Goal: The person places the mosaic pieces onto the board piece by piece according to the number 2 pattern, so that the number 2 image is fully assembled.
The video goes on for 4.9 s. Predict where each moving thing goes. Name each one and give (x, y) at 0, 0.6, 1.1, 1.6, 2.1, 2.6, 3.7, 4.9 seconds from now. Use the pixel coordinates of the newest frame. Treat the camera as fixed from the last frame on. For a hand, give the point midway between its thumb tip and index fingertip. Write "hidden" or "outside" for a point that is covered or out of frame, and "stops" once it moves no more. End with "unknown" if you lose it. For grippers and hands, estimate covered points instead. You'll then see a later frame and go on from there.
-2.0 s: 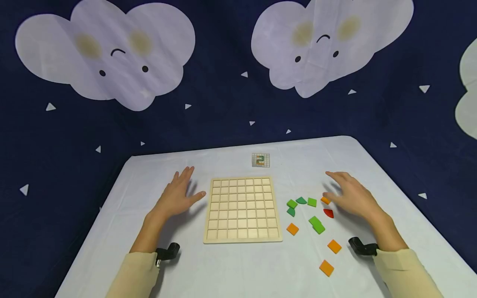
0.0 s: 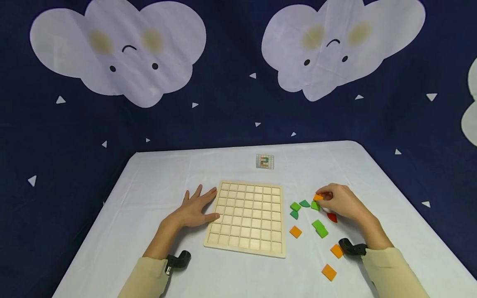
orange square tile: (318, 198) (303, 193) (291, 193) (284, 194) (277, 195) (265, 193) (248, 193) (240, 196)
right hand: (319, 199) (302, 194) (291, 194) (284, 195) (276, 197) (264, 196) (246, 195) (240, 196)

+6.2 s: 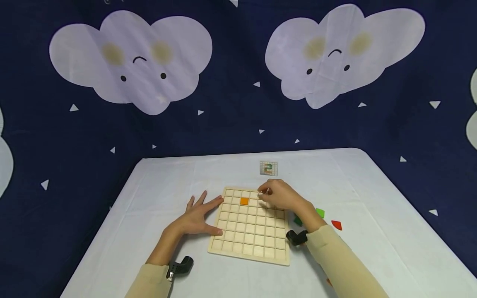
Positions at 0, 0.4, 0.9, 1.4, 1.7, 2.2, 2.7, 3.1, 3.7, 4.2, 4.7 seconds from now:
light green square tile: hidden (300, 214) (300, 214) (300, 214) (300, 214) (300, 214) (300, 213) (297, 210) (292, 207) (283, 200) (272, 201)
right hand: (259, 195) (272, 196) (286, 197) (303, 198) (309, 203) (300, 211) (300, 215) (298, 212) (293, 208) (283, 202) (272, 202)

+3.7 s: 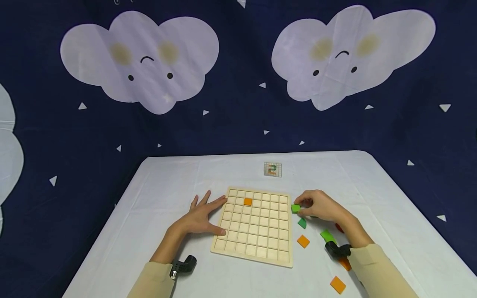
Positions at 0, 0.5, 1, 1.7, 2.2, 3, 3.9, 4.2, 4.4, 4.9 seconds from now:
light green square tile: (296, 209) (287, 202) (275, 202) (263, 201) (258, 202) stops
right hand: (296, 209) (287, 204) (276, 204) (264, 203) (259, 205) (262, 204) (276, 201) (283, 201) (286, 201) (295, 201)

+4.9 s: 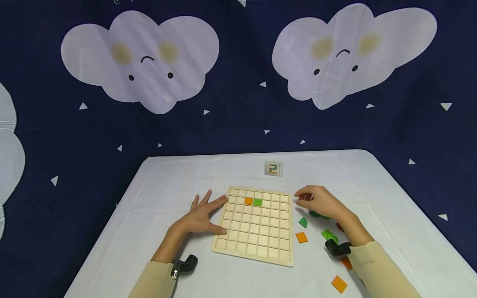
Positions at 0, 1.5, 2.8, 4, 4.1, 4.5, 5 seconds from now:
dark green quarter-circle tile: (303, 222) (303, 222) (303, 220) (285, 203) (283, 201) (279, 199) (272, 201)
right hand: (296, 200) (312, 211) (302, 221) (283, 203) (282, 202) (277, 201) (271, 202)

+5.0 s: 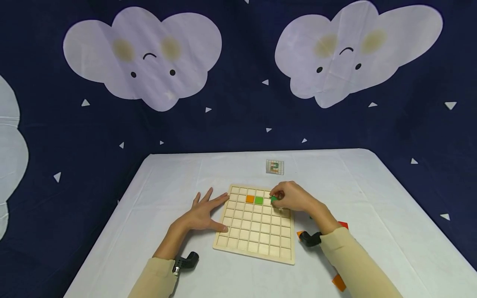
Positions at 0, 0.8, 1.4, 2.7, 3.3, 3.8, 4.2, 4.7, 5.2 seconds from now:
light green square tile: hidden (327, 213) (327, 213) hidden hidden hidden (326, 213) (324, 212) (319, 207)
right hand: (272, 200) (266, 202) (267, 201) (296, 204) (308, 207) (319, 208) (325, 214) (323, 213) (317, 209)

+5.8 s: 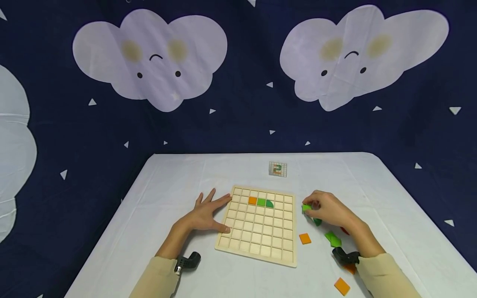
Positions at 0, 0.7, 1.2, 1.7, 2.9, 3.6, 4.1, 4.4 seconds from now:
light green square tile: (306, 208) (292, 207) (283, 205) (277, 205) (268, 211) stops
right hand: (305, 209) (289, 209) (281, 207) (275, 207) (266, 213) (270, 213) (278, 212) (284, 212)

